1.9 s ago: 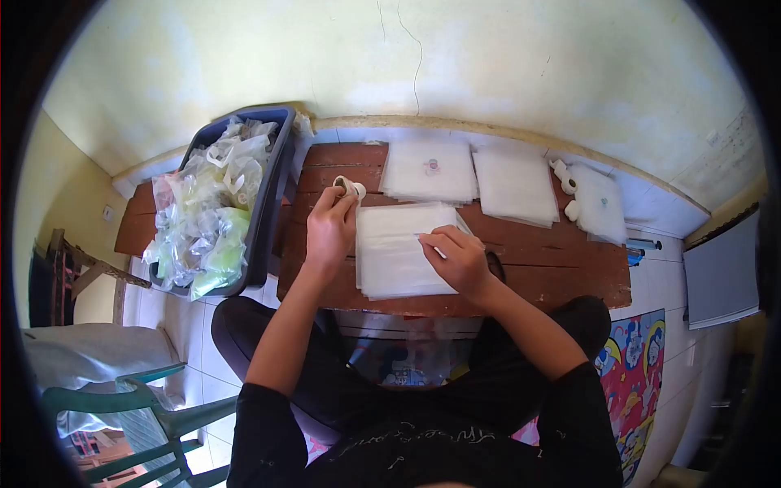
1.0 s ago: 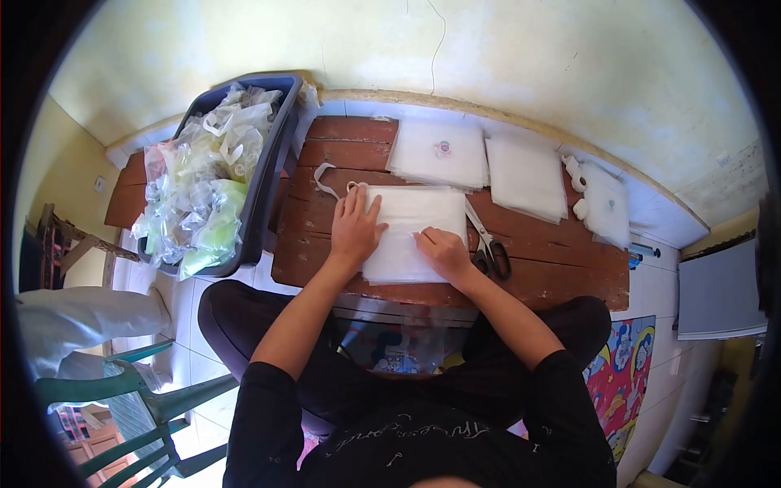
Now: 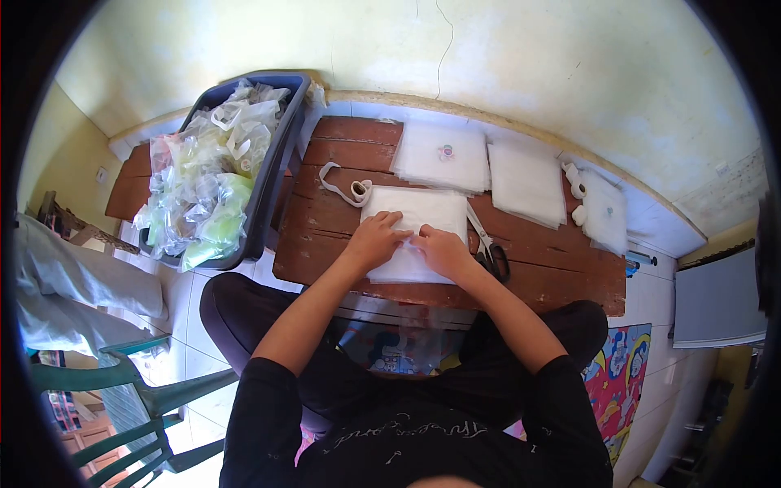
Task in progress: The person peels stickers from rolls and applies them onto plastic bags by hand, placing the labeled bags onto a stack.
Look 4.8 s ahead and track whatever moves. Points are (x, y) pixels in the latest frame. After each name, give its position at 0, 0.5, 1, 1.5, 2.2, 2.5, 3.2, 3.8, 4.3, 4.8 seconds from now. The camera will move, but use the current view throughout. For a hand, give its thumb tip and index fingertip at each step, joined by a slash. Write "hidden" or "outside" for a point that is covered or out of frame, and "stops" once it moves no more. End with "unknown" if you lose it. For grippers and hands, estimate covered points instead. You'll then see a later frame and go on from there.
white backing paper strip: (327, 179) (327, 179) (324, 174) (381, 185) (393, 187) (381, 192) (377, 185) (383, 179) (387, 175) (370, 175)
left hand: (399, 245)/(411, 234) (358, 210)/(351, 175) (357, 203)/(347, 175) (374, 181)/(371, 170) (376, 172)/(385, 170) (371, 180)/(381, 178) (380, 182)/(383, 187) (378, 181)/(380, 180) (382, 184)/(382, 177) (364, 180)/(365, 177)
right hand: (422, 247)/(419, 242) (375, 202)/(373, 185) (376, 197)/(380, 193) (385, 189)/(386, 188) (396, 173)/(400, 174) (386, 195)/(382, 194) (392, 193)/(386, 188) (388, 182)/(387, 171) (391, 179)/(389, 173) (369, 188)/(368, 166)

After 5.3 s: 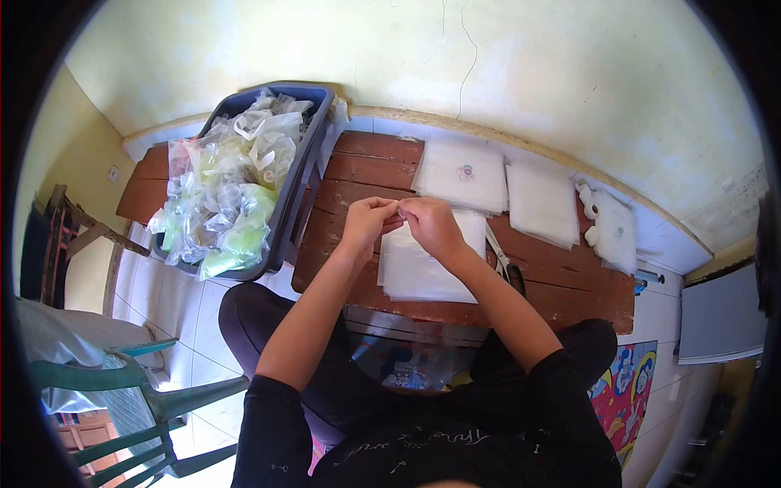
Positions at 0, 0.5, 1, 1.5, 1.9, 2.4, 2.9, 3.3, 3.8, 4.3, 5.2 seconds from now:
sticker roll: hidden hidden (384, 208) (384, 208) (384, 208) (383, 216) (393, 225) (386, 226) (378, 227) (370, 227) (370, 227)
white backing paper strip: (405, 181) (410, 170) (410, 136) stops
clear plastic bag: (431, 255) (431, 255) (431, 255) (431, 255) (431, 255) (431, 255) (431, 255) (431, 255) (447, 255) (466, 233) (472, 166)
round bluish sticker: (432, 257) (432, 257) (432, 257) (432, 257) (432, 257) (432, 257) (432, 257) (432, 257) (454, 259) (468, 231) (472, 168)
left hand: (394, 203)/(399, 205) (407, 174)/(408, 172) (413, 156)/(407, 139) (413, 164)/(408, 146) (403, 166)/(401, 158) (382, 225)/(381, 210) (405, 237)/(394, 226) (387, 236)/(385, 225) (393, 227)/(383, 216) (434, 231)/(430, 235) (436, 170)/(434, 150)
right hand: (405, 210)/(404, 209) (414, 172)/(414, 169) (423, 134)/(422, 134) (422, 141)/(420, 142) (419, 159)/(416, 158) (396, 223)/(387, 212) (433, 255)/(437, 238) (453, 263)/(477, 243) (485, 246)/(487, 245) (514, 213)/(509, 218) (509, 174)/(506, 175)

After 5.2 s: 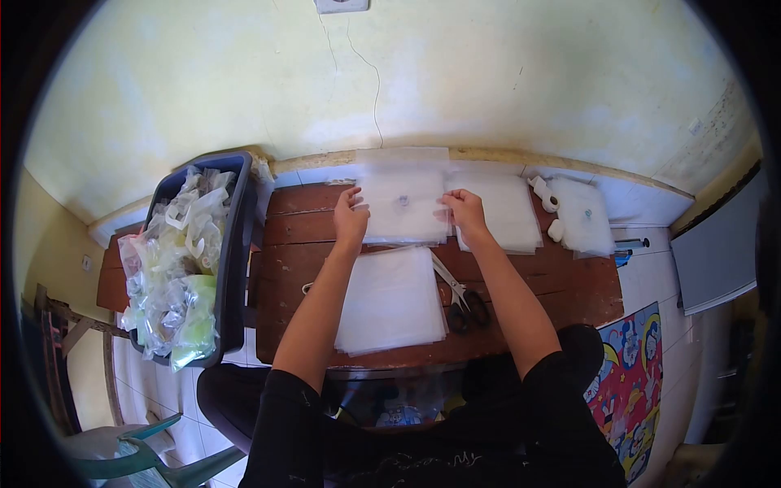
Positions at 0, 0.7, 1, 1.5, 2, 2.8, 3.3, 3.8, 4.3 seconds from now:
sticker roll: (306, 289) (306, 289) (311, 290) (318, 291) (383, 294) (388, 295) (380, 298) (385, 295) (383, 302)
left hand: (366, 212)/(360, 191) (375, 252)/(371, 250) (338, 271)/(333, 269) (312, 297)/(312, 290) (385, 299)/(385, 291) (383, 311)/(379, 290) (385, 318)/(362, 271) (380, 315)/(370, 287) (379, 320)/(370, 284)
right hand: (444, 196)/(442, 197) (417, 233)/(419, 233) (374, 270)/(375, 269) (328, 302)/(317, 289) (392, 306)/(387, 285) (396, 311)/(389, 276) (392, 313)/(394, 281) (396, 311)/(398, 280) (393, 318)/(398, 309)

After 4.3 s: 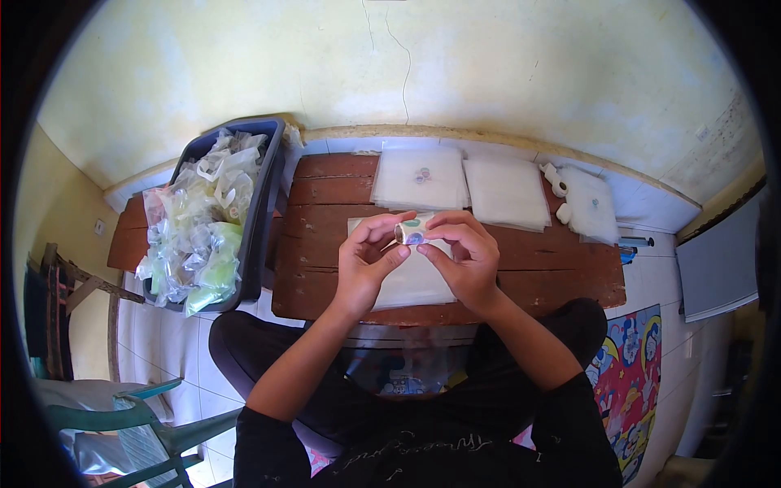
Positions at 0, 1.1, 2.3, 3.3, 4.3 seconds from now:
sticker roll: (412, 232) (413, 236) (402, 244) stops
left hand: (407, 250)/(401, 217) (409, 260)/(398, 220) (414, 269)/(388, 213) (415, 269)/(400, 225) (407, 259)/(398, 227)

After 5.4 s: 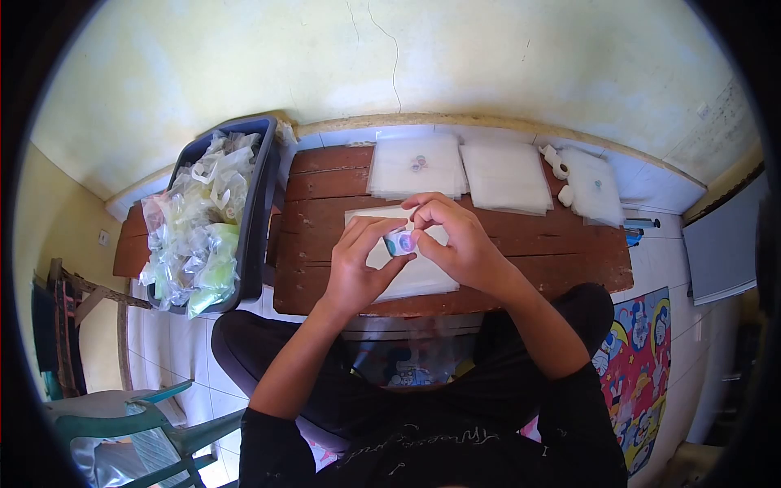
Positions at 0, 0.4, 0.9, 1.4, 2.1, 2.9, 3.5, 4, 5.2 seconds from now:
sticker roll: (399, 242) (394, 244) (393, 253) (402, 258) (398, 255) (399, 257) (396, 263) (333, 233) (324, 250)
round purple sticker: (406, 242) (414, 235) (407, 240) (417, 226) (398, 233) (397, 238) (395, 241) (402, 243) (395, 256)
left hand: (407, 251)/(403, 224) (414, 256)/(403, 229) (423, 267)/(408, 247) (410, 249)/(406, 256) (399, 241)/(403, 235) (397, 242)/(399, 237) (395, 249)/(398, 243) (335, 229)/(334, 215) (387, 274)/(387, 251)
right hand: (415, 237)/(421, 230) (423, 223)/(426, 222) (416, 230)/(417, 219) (420, 225)/(421, 211) (410, 237)/(404, 227) (410, 245)/(407, 234) (406, 253)/(404, 244) (409, 250)/(411, 248) (403, 267)/(399, 259)

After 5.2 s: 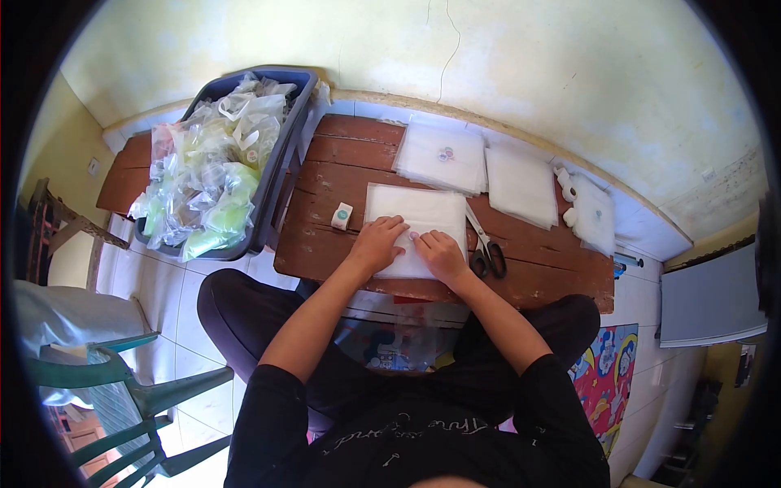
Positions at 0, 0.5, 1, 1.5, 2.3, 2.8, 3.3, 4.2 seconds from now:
clear plastic bag: (415, 232) (415, 232) (415, 232) (434, 230) (452, 156) (443, 157) stops
round purple sticker: (414, 235) (414, 236) (419, 237) (439, 235) (456, 157) (447, 155) stops
left hand: (402, 252)/(406, 229) (401, 252)/(413, 235) (409, 256)/(414, 226) (403, 243)/(406, 221) (419, 156)/(417, 147) (417, 147)/(416, 139) (421, 164)/(418, 159) (377, 215)/(373, 211)
right hand: (420, 248)/(418, 239) (422, 247)/(419, 240) (447, 240)/(466, 220) (469, 219)/(474, 215) (491, 146)/(485, 149) (476, 159)/(483, 156) (469, 172)/(476, 165) (401, 208)/(404, 207)

